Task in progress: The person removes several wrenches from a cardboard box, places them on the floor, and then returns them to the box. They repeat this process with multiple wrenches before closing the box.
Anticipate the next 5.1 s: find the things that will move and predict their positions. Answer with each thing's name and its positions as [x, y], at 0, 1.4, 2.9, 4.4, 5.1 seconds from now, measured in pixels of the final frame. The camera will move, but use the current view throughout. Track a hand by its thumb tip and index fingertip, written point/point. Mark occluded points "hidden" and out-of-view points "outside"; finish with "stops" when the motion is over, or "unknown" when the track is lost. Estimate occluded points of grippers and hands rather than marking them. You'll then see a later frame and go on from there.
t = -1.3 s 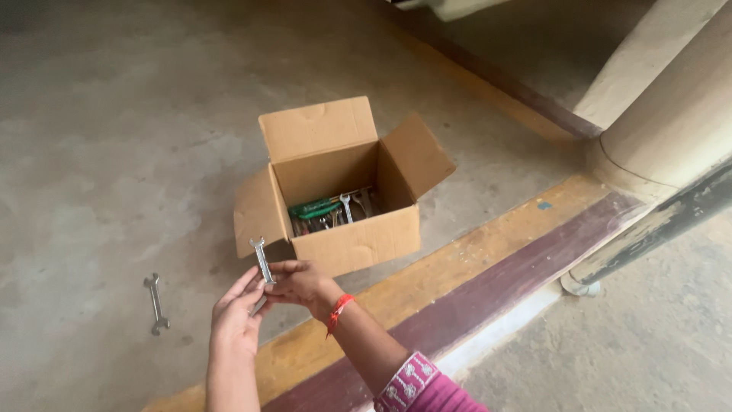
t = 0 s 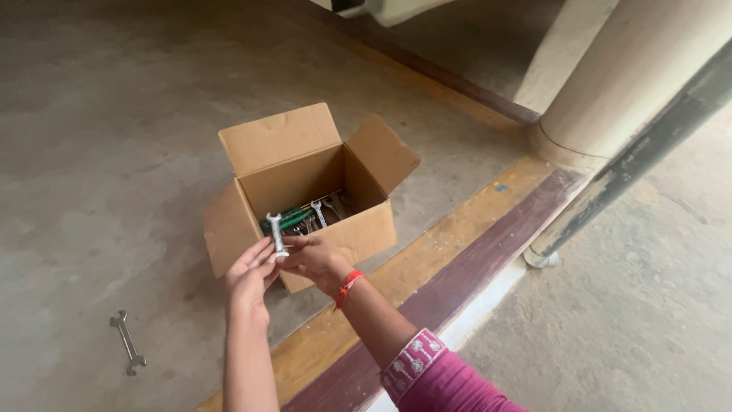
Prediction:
left hand: [271, 260]/[270, 240] [308, 218]/[310, 212] [318, 233]/[314, 228] [309, 190]/[295, 184] [259, 237]/[245, 227]
right hand: [281, 257]/[276, 242] [328, 216]/[327, 214] [318, 207]/[321, 210] [313, 180]/[315, 186] [267, 230]/[264, 220]

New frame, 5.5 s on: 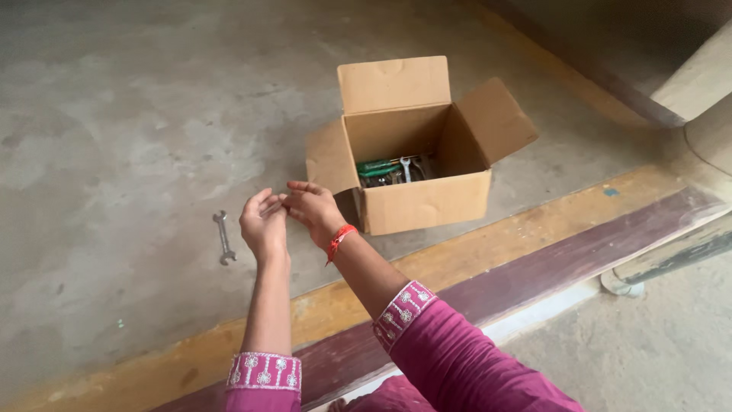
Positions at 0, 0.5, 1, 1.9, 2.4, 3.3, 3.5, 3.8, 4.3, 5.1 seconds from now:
silver double open-ended wrench: [224, 238] [224, 238] [224, 238] [224, 238] [233, 237] [230, 239] [232, 242] [232, 249] [235, 253] [259, 199]
left hand: [281, 207]/[269, 190] [227, 226]/[211, 211] [213, 225]/[197, 219] [225, 245]/[211, 247] [236, 244]/[226, 244] [241, 247]/[237, 242] [239, 255]/[236, 251] [239, 266]/[238, 260] [237, 267]/[240, 259] [259, 233]/[261, 213]
right hand: [287, 195]/[289, 185] [235, 218]/[237, 207] [230, 222]/[236, 213] [235, 241]/[248, 232] [236, 249]/[239, 243] [237, 252]/[240, 243] [235, 255]/[238, 246] [240, 261]/[244, 251] [247, 265]/[241, 257] [272, 227]/[266, 212]

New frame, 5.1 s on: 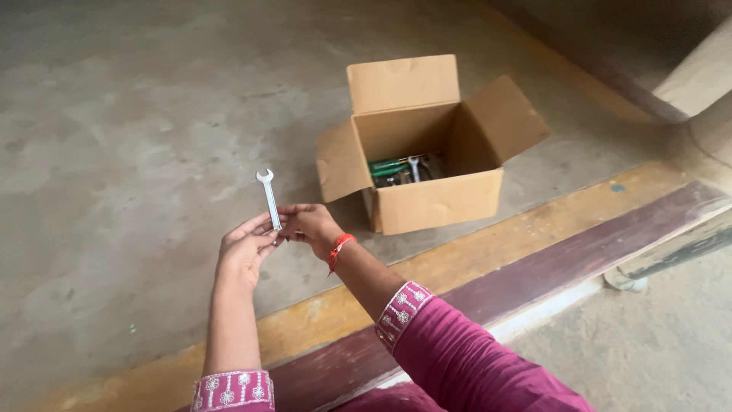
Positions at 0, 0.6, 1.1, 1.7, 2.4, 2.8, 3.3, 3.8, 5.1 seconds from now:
silver double open-ended wrench: [271, 201] [408, 141] [435, 137] [418, 153] [411, 176] stops
left hand: [272, 236]/[273, 216] [383, 177]/[381, 164] [404, 161]/[406, 157] [387, 163]/[394, 159] [385, 191]/[384, 193] [386, 187]/[383, 185] [394, 178]/[391, 189] stops
right hand: [285, 230]/[278, 214] [395, 169]/[386, 155] [420, 148]/[414, 141] [428, 159]/[425, 157] [422, 177]/[426, 176] [420, 169]/[421, 167] [401, 182]/[407, 178] [396, 176]/[396, 174] [426, 167]/[428, 164]

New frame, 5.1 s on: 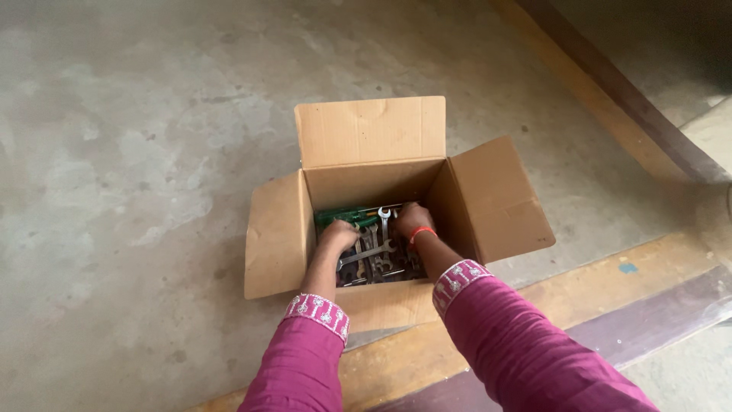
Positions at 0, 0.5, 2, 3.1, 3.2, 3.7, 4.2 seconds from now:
silver double open-ended wrench: [366, 254] [366, 254] [373, 249] [374, 243] [372, 244] [377, 250] [381, 249]
left hand: [358, 236]/[355, 235] [369, 229]/[374, 230] [372, 230]/[375, 239] [362, 237]/[362, 238] stops
right hand: [397, 225]/[400, 221] [383, 226]/[389, 226] [385, 210]/[396, 217] [383, 226]/[387, 227] [382, 228]/[386, 229] [382, 233]/[387, 232] [382, 238]/[390, 233]

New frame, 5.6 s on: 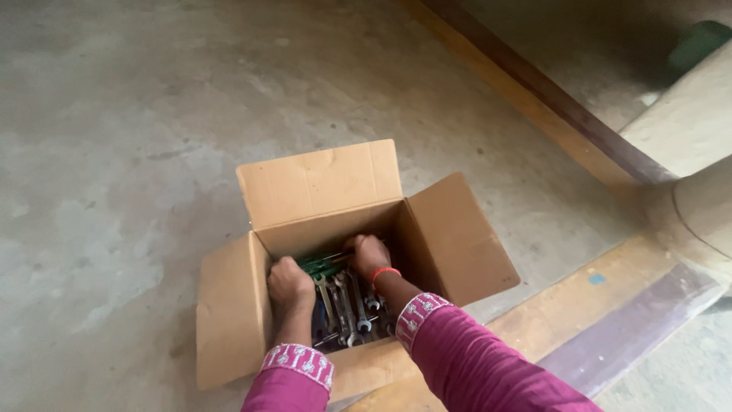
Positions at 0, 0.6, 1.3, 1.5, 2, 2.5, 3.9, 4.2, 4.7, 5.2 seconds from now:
green-handled screwdriver with yellow shaft: [327, 260] [326, 258] [344, 229] [336, 236] [330, 256] [334, 265] [336, 272] stops
left hand: [288, 265]/[292, 267] [307, 264]/[298, 264] [309, 230]/[307, 228] [305, 251]/[302, 254] [291, 265]/[290, 266] [298, 272]/[292, 274] [326, 251]/[325, 257] [357, 261]/[352, 269] [348, 261]/[344, 269] [354, 264]/[348, 277]
right hand: [351, 261]/[345, 250] [347, 255]/[335, 245] [332, 225]/[342, 213] [340, 218]/[344, 221] [358, 242]/[355, 240] [366, 243]/[366, 242] [386, 263]/[387, 262] [376, 272]/[386, 266] [375, 270]/[382, 268] [380, 281]/[382, 276]

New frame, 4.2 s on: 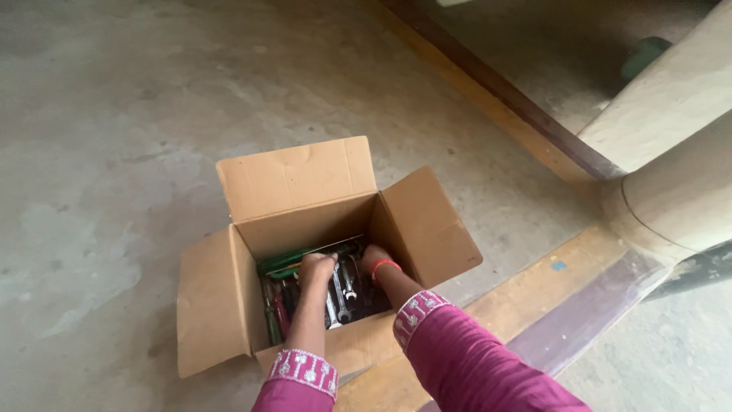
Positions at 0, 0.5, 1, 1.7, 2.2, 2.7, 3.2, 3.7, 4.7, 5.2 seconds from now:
left hand: [336, 256]/[332, 263] [328, 256]/[324, 264] [333, 258]/[328, 271] [336, 276]/[333, 283] [336, 272]/[331, 284] [333, 272]/[325, 282] [309, 287]/[302, 292] [314, 305]/[311, 317] [319, 306]/[312, 317] [309, 292]/[292, 295]
right hand: [356, 267]/[365, 261] [355, 266]/[361, 264] [359, 274]/[361, 269] [363, 288]/[362, 280] [352, 270]/[358, 267] [359, 279]/[361, 270] [336, 286]/[346, 277] [328, 302]/[335, 293] [345, 297]/[346, 292] [336, 283]/[344, 279]

